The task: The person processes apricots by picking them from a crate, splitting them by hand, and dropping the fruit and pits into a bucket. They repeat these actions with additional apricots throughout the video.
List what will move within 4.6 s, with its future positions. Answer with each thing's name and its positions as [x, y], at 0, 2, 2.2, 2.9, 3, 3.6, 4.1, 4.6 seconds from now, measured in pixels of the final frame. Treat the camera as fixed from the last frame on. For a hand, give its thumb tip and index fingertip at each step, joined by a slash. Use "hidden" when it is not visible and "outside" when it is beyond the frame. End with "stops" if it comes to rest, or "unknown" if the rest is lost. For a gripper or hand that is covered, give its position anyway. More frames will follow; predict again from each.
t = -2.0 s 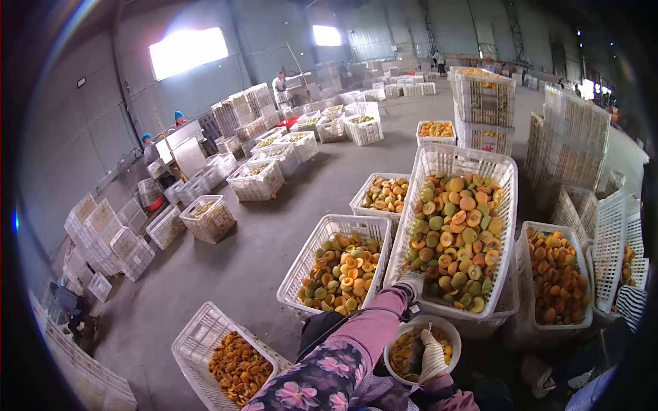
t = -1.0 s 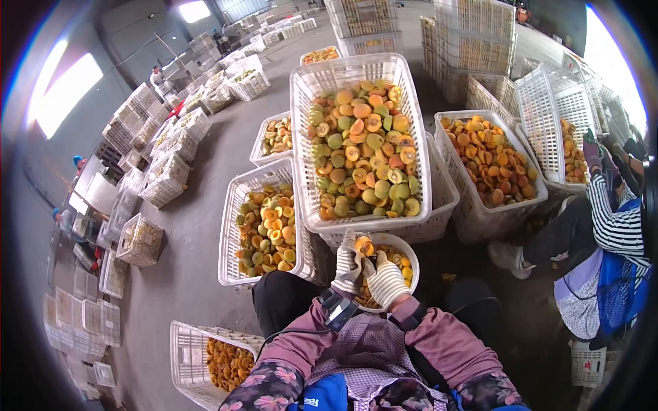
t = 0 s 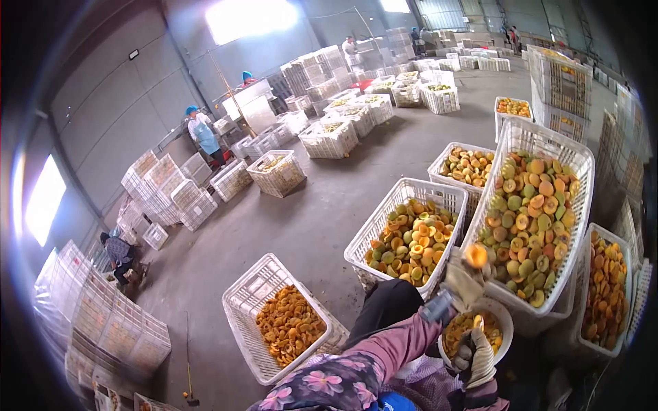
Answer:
small pitting knife: [477, 325] hidden [497, 314] [505, 306] [497, 308] [486, 320] [479, 323] [475, 325]
yellow-green apricot half: hidden hidden hidden hidden [503, 296] [493, 309] [485, 314] [489, 315]
left hand: [463, 246]/[482, 250] [467, 250]/[492, 254] [485, 239]/[492, 241] [504, 272]/[505, 265] [502, 297]/[507, 291] [493, 301]/[500, 299] [489, 286]/[490, 308] [493, 288]/[493, 307]
right hand: [479, 327]/[469, 340] [485, 327]/[475, 338] [498, 317]/[487, 325] [500, 309]/[496, 307] [491, 314]/[495, 308] [482, 323]/[485, 321] [474, 326]/[480, 325] [472, 326]/[479, 325]

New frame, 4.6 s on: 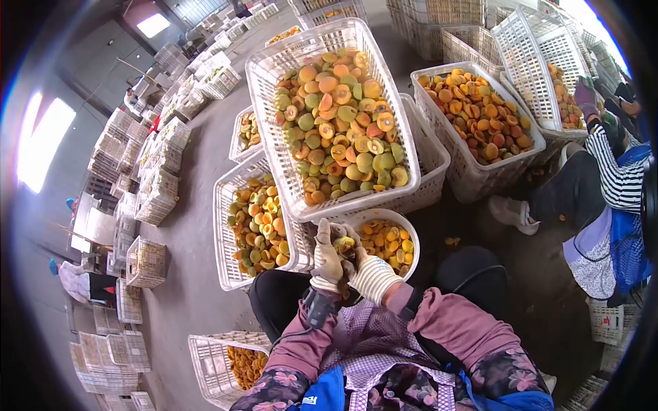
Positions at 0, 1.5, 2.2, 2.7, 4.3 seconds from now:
small pitting knife: [351, 257] [373, 226] [364, 233] [357, 243] [362, 230]
left hand: [323, 223]/[343, 235] [331, 202]/[324, 195] [335, 205]/[352, 204] [340, 211]/[352, 218] [329, 185]/[324, 177]
right hand: [346, 263]/[357, 252] [370, 233]/[363, 238] [358, 236]/[364, 229] [350, 245]/[351, 242] [356, 238]/[353, 245]

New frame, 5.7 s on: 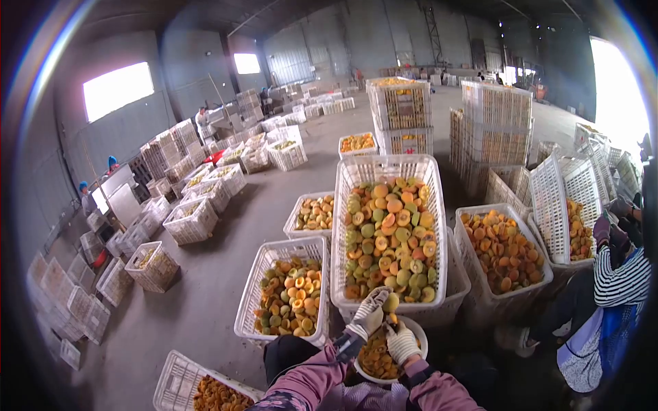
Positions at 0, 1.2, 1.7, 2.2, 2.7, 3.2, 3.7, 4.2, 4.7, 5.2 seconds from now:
small pitting knife: [392, 322] [382, 335] [376, 345] [393, 327] [402, 325] [390, 331] [380, 334] [391, 328] [392, 325] [387, 330]
yellow-green apricot half: [391, 302] [385, 324] [388, 336] hidden hidden hidden hidden hidden hidden hidden
orange apricot half: hidden hidden hidden hidden [388, 303] [387, 322] [390, 324] hidden hidden hidden
left hand: [382, 292]/[388, 289] [377, 316]/[385, 318] [393, 325]/[392, 333] [364, 284]/[355, 271] [381, 305]/[388, 297] [377, 311]/[389, 314] [388, 313]/[393, 318] [346, 278]/[341, 274] [368, 298]/[366, 282] [377, 310]/[389, 314]
right hand: [384, 331]/[389, 329] [374, 340]/[375, 336] [371, 349]/[371, 352] [391, 330]/[383, 339] [398, 322]/[392, 326] [386, 333]/[393, 332] [373, 340]/[375, 336] [388, 331]/[384, 342] [388, 326]/[383, 337] [384, 330]/[389, 330]

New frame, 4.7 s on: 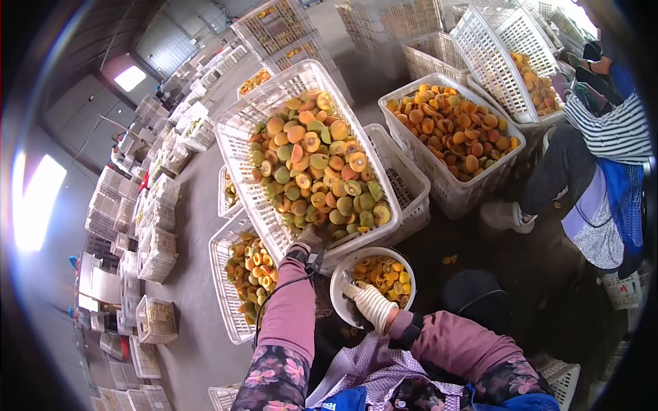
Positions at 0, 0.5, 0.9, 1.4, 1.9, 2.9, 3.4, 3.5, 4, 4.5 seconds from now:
small pitting knife: [349, 278] [347, 286] [349, 289] [344, 304] [361, 273] [351, 286] [340, 304] [351, 298] hidden hidden
yellow-orange apricot half: hidden [339, 277] [337, 282] [338, 298] hidden hidden hidden hidden hidden hidden
yellow apricot half: hidden hidden hidden hidden hidden [339, 279] [317, 275] hidden hidden hidden
left hand: [324, 242]/[315, 225] [324, 269]/[340, 267] [325, 277]/[331, 268] [327, 277]/[339, 291] [330, 212]/[331, 203] [325, 271]/[338, 269] [323, 278]/[323, 273] [302, 270]/[301, 262] [353, 206]/[356, 200] [389, 243]/[391, 236]
right hand: [345, 283]/[345, 296] [342, 290]/[352, 282] [342, 294]/[349, 289] [337, 312]/[342, 313] [356, 278]/[354, 291] [345, 295]/[355, 283] [339, 311]/[342, 323] [341, 303]/[338, 313] [347, 249]/[342, 247] [368, 281]/[361, 284]

